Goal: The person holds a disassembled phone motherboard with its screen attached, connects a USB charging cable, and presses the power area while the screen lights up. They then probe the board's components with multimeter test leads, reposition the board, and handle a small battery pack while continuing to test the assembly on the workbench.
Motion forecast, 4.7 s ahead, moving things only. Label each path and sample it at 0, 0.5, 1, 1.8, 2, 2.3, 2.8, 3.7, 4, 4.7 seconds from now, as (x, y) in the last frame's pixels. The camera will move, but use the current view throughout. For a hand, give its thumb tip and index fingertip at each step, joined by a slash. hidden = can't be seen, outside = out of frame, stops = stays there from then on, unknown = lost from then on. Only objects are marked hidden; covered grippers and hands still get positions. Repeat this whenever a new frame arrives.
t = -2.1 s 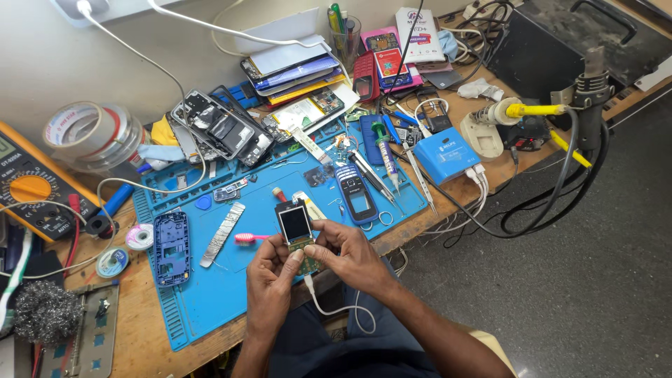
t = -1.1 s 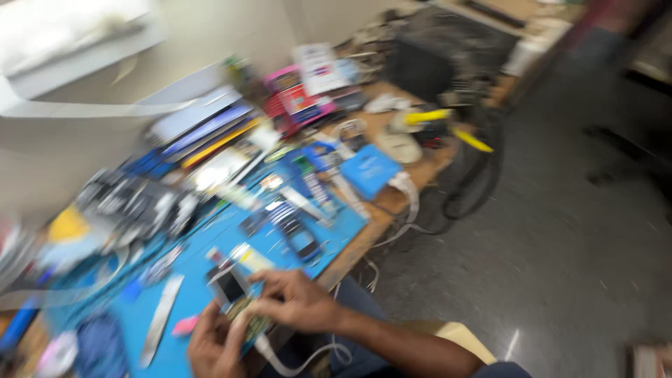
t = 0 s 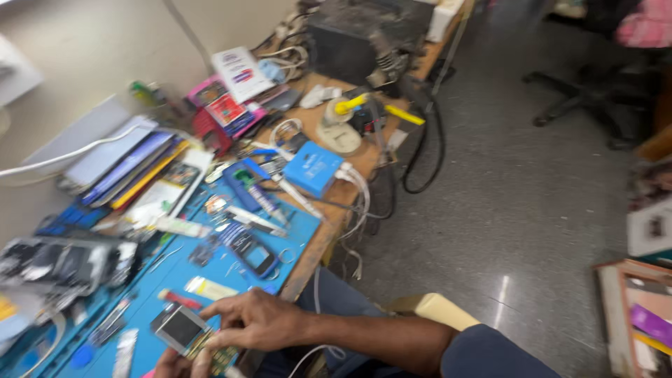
phone motherboard with screen: (197, 340) (189, 340) (217, 322) (224, 318) (226, 317) (224, 313) outside outside outside outside
white USB charging cable: (315, 350) (311, 353) (291, 366) outside outside outside outside outside outside (284, 311)
pink and white toothbrush: (152, 377) (152, 377) (152, 377) (152, 377) (152, 377) (152, 377) (205, 346) (192, 306) stops
left hand: (205, 339)/(183, 318) (212, 336)/(190, 315) (226, 342)/(207, 326) (229, 333)/(210, 316) (230, 335)/(211, 316) (229, 332)/(209, 314) outside outside outside outside
right hand: (212, 347)/(203, 318) (212, 347)/(207, 324) (229, 327)/(220, 309) (223, 323)/(207, 271) (203, 299)/(189, 250) (237, 307)/(225, 286) (237, 314)/(214, 312) (238, 374)/(227, 359) outside/(225, 375) (298, 319)/(283, 309)

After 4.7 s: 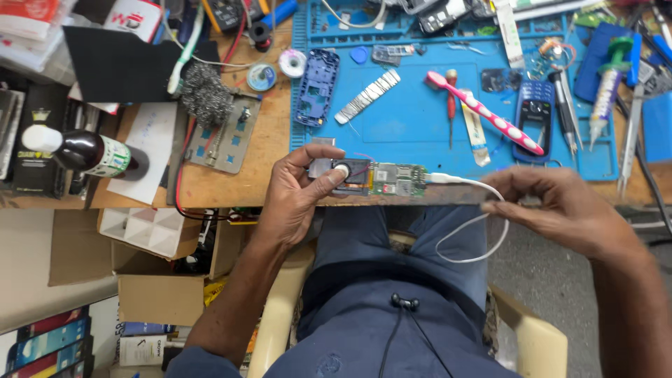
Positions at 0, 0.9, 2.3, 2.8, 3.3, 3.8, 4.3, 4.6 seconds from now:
phone motherboard with screen: (373, 177) (402, 151) stops
white USB charging cable: (499, 197) (508, 167) (494, 86) stops
small silver battery pack: (323, 146) (288, 150) (266, 135) stops
multimeter probe with red lead: hidden hidden (298, 241) (388, 241) (500, 158) (469, 121) (458, 117) (459, 114)
multimeter probe with black lead: hidden hidden (277, 245) (371, 254) (318, 127) (352, 94) stops
left hand: (341, 174)/(340, 158) (291, 167)/(293, 137) (287, 235)/(301, 237) (388, 255)/(394, 224) (337, 129)/(335, 118) (377, 108)/(369, 95) (384, 112)/(380, 106) (391, 113)/(383, 108)
right hand: (489, 213)/(482, 193) (450, 58)/(452, 28) (330, 254)/(319, 222) (379, 276)/(382, 255) (493, 155)/(505, 152) (456, 111)/(451, 104) (420, 120)/(429, 117) (427, 112)/(433, 111)

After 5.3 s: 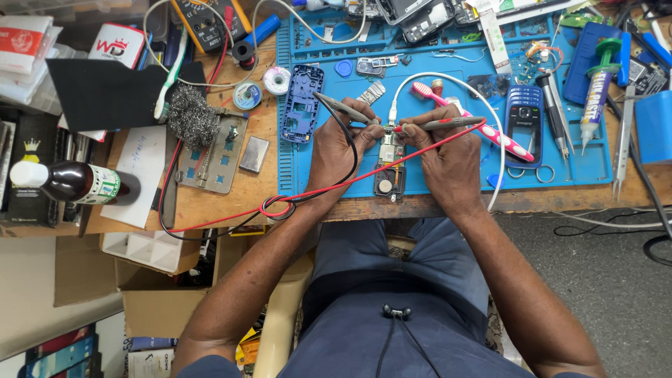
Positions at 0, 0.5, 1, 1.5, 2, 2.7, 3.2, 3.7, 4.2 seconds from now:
multimeter probe with red lead: (441, 125) (439, 128) (440, 123) (433, 127) (503, 177) (446, 106) (516, 190) (449, 236) (357, 209)
multimeter probe with black lead: (344, 109) (354, 111) (354, 108) (351, 111) (331, 166) (277, 156) (255, 166) (229, 195) (149, 232)
left hand: (381, 126)/(372, 120) (382, 124)/(374, 118) (380, 123)/(374, 119) (381, 125)/(374, 119) (378, 160)/(367, 151) (323, 142)/(313, 136) (293, 147)/(284, 143) (271, 164)/(256, 163) (166, 215)/(170, 197)
right hand: (408, 125)/(415, 122) (412, 127)/(412, 124) (412, 127)/(417, 122) (409, 129)/(407, 124) (502, 155)/(484, 138) (459, 84)/(459, 63) (521, 181)/(506, 151) (433, 178)/(434, 159) (342, 195)/(333, 176)

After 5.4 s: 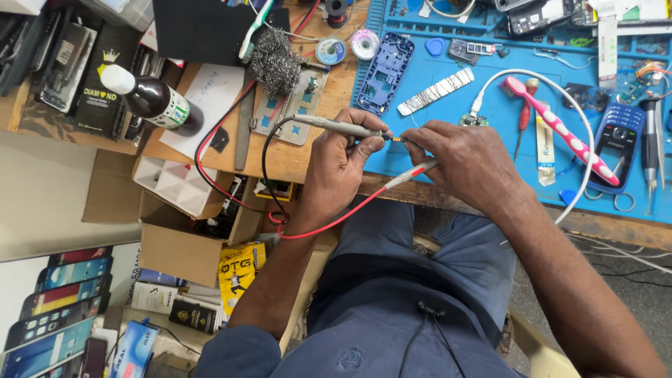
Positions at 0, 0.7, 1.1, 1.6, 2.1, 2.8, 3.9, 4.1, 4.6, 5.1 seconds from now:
phone motherboard with screen: (472, 124) (472, 124) (472, 124) (472, 124) (472, 124) (472, 124) (472, 124) (472, 124) (452, 150) (500, 158)
white USB charging cable: (575, 105) (575, 105) (575, 105) (575, 105) (575, 105) (575, 105) (575, 105) (575, 105) (575, 111) (619, 90)
small silver battery pack: (395, 139) (399, 138) (398, 138) (397, 139) (398, 139) (388, 147) (532, 166) (509, 136) (486, 134) (508, 156)
multimeter probe with red lead: (415, 172) (468, 170) (454, 144) (454, 142) (456, 143) (376, 264) (376, 264) (376, 264) hidden hidden
multimeter probe with black lead: (338, 127) (350, 126) (352, 127) (355, 131) (358, 131) (327, 148) hidden hidden hidden hidden
left hand: (382, 139)/(382, 129) (388, 137)/(382, 128) (390, 137)/(383, 129) (389, 138)/(381, 128) (391, 140)/(384, 130) (377, 152)/(373, 141) (361, 202)/(364, 175) (454, 157)/(456, 104) (454, 136)/(451, 93) (488, 149)/(503, 118)
right hand: (422, 167)/(409, 140) (422, 136)/(433, 126) (410, 145)/(413, 130) (412, 147)/(417, 133) (412, 148)/(416, 132) (398, 158)/(400, 132) (537, 182)/(553, 160) (501, 160)/(511, 130) (479, 164)/(491, 129) (506, 178)/(543, 133)

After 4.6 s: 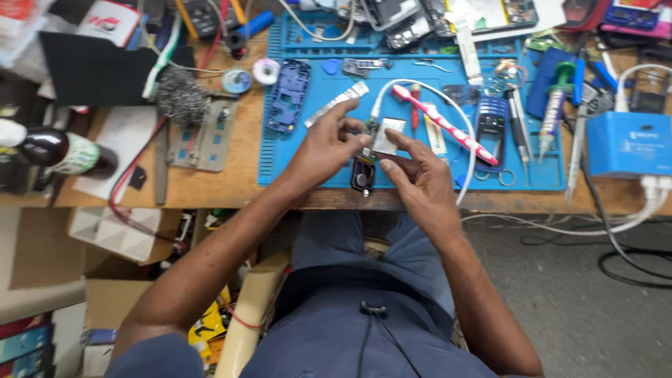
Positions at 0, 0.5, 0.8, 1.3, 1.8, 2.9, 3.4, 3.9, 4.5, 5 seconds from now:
phone motherboard with screen: (365, 155) (391, 156) (399, 159) (400, 162) (394, 161) (394, 162) (396, 165) (399, 168) (396, 180) (385, 214)
white USB charging cable: (458, 107) (473, 86) (492, 87) (497, 101) (490, 106) (480, 105) (488, 107) (488, 103) (483, 100) (441, 136)
small silver battery pack: (388, 136) (405, 153) (406, 163) (401, 166) (394, 166) (394, 171) (400, 173) (404, 174) (400, 176) (381, 208)
left hand: (365, 142)/(358, 105) (385, 150)/(393, 121) (390, 156)/(403, 128) (392, 170)/(397, 135) (393, 170)/(398, 135) (394, 167)/(396, 137) (401, 169)/(403, 141) (402, 169)/(406, 139) (400, 170)/(404, 140) (388, 184)/(397, 163)
right hand: (386, 164)/(391, 132) (405, 173)/(424, 129) (398, 182)/(426, 139) (391, 185)/(421, 154) (385, 183)/(412, 153) (381, 190)/(396, 152) (388, 182)/(407, 153) (388, 187)/(410, 154) (406, 208)/(434, 156) (424, 199)/(409, 200)

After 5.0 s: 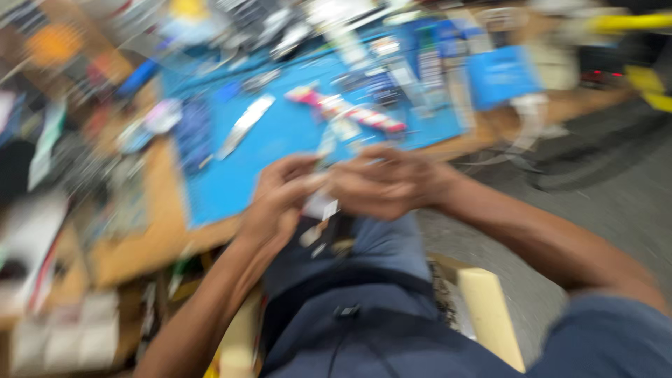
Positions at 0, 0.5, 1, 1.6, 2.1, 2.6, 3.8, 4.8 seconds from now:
phone motherboard with screen: (321, 208) (302, 203) (365, 177) (410, 228) (394, 238) (386, 239) (438, 210) (444, 206)
white USB charging cable: (341, 121) (318, 197) (382, 220) (413, 287) (402, 292) (398, 291) (439, 281) (453, 265)
small silver battery pack: (318, 204) (307, 186) hidden hidden hidden hidden hidden hidden
left hand: (313, 180)/(318, 158) (295, 171)/(308, 157) (367, 202)/(364, 193) (406, 250)/(404, 239) (391, 255)/(388, 230) (382, 254)/(378, 229) outside (491, 354)/(544, 332)
right hand: (348, 181)/(333, 186) (343, 182)/(339, 168) (379, 200)/(386, 187) (411, 246)/(409, 234) (396, 255)/(394, 242) (393, 261)/(387, 243) (434, 226)/(426, 215) (445, 222)/(438, 202)

